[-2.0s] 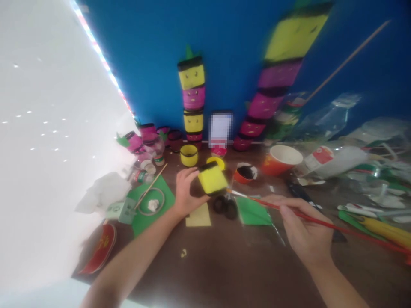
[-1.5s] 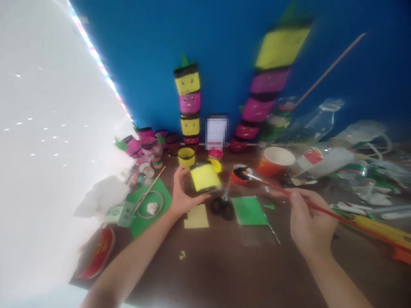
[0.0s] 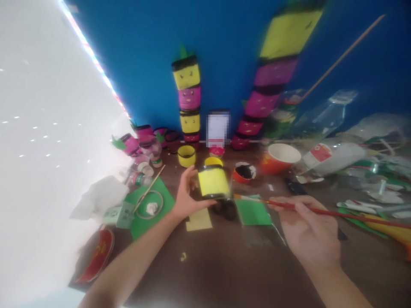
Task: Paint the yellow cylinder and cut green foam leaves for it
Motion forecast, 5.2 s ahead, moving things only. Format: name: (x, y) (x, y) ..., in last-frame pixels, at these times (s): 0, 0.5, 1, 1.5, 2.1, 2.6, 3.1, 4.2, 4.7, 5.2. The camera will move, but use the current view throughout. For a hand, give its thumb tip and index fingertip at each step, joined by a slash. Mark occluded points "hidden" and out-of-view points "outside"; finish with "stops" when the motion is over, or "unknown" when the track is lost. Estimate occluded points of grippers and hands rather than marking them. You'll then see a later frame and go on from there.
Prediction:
right hand: (292, 201)/(291, 202) (288, 200)/(286, 201) (284, 201)/(280, 201) (292, 200)/(290, 202) (291, 200)/(289, 202) (295, 204)/(294, 205) (288, 209)/(287, 209) (289, 201)/(287, 202) (289, 200)/(287, 202) (294, 200)/(292, 201)

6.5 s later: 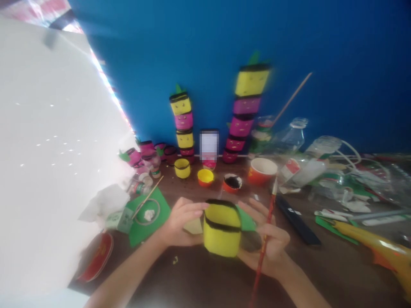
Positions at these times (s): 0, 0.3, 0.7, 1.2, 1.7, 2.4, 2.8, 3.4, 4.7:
yellow cylinder with black rims: (222, 228) (222, 229) (222, 229) (219, 221) (218, 217) (219, 215) (203, 194) (196, 187) (199, 189)
long red paintbrush: (266, 231) (268, 231) (268, 228) (263, 227) (258, 224) (257, 219) (270, 227) (281, 203) (274, 198)
left hand: (207, 236)/(201, 210) (207, 237)/(201, 210) (207, 237)/(202, 208) (206, 233)/(192, 194) (203, 228)/(207, 223) (204, 228)/(210, 225) (195, 206)/(190, 197) (192, 200)/(182, 186) (198, 205)/(180, 180)
right hand: (230, 237)/(252, 233) (231, 240)/(253, 232) (233, 240)/(253, 231) (231, 231)/(244, 227) (231, 228)/(236, 232) (230, 227)/(233, 231) (253, 214)/(254, 202) (261, 188)/(249, 184) (265, 188)/(259, 189)

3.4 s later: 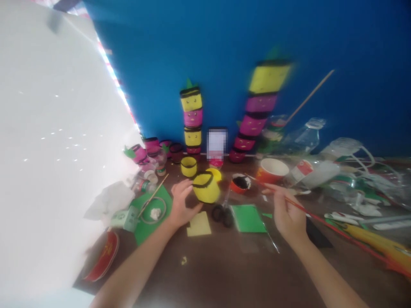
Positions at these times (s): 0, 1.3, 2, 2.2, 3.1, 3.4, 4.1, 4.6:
long red paintbrush: (298, 206) (291, 201) (278, 210) (277, 210) (279, 208) (275, 208) (279, 209) (280, 207)
left hand: (200, 200)/(192, 186) (207, 206)/(189, 180) (207, 206)/(191, 181) (207, 207)/(191, 182) stops
right hand: (276, 191)/(262, 185) (282, 191)/(274, 191) (264, 200)/(258, 205) (262, 200)/(256, 205) (264, 198)/(258, 204) (260, 198)/(254, 205) (263, 198)/(257, 205) (265, 199)/(261, 203)

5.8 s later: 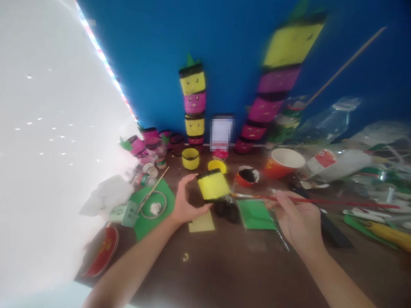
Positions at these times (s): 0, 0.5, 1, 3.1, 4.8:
long red paintbrush: (297, 200) (306, 195) (315, 190) (295, 214) (305, 208)

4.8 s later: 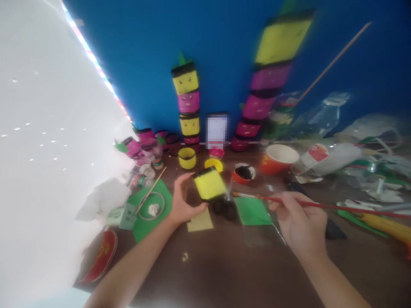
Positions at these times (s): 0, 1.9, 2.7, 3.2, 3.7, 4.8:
long red paintbrush: (299, 203) hidden (279, 196) (278, 196) (281, 196) (285, 197)

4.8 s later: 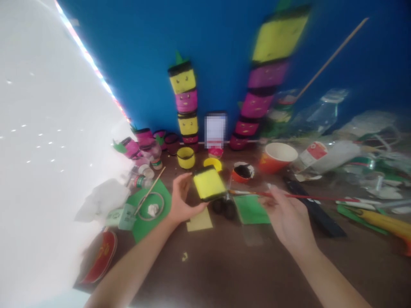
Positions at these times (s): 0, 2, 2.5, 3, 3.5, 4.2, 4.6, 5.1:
yellow cylinder with black rims: (209, 184) (236, 204) (239, 199) (238, 197) (236, 190) (230, 184) (207, 167) (206, 165)
long red paintbrush: (284, 195) hidden hidden (305, 193) (281, 193) (279, 189) (257, 238) (257, 261)
left hand: (207, 203)/(189, 176) (220, 222)/(196, 172) (223, 221)/(193, 162) (221, 217)/(195, 157) (220, 208)/(238, 198) (214, 196)/(229, 191) (204, 181)/(190, 163) (206, 178)/(188, 162)

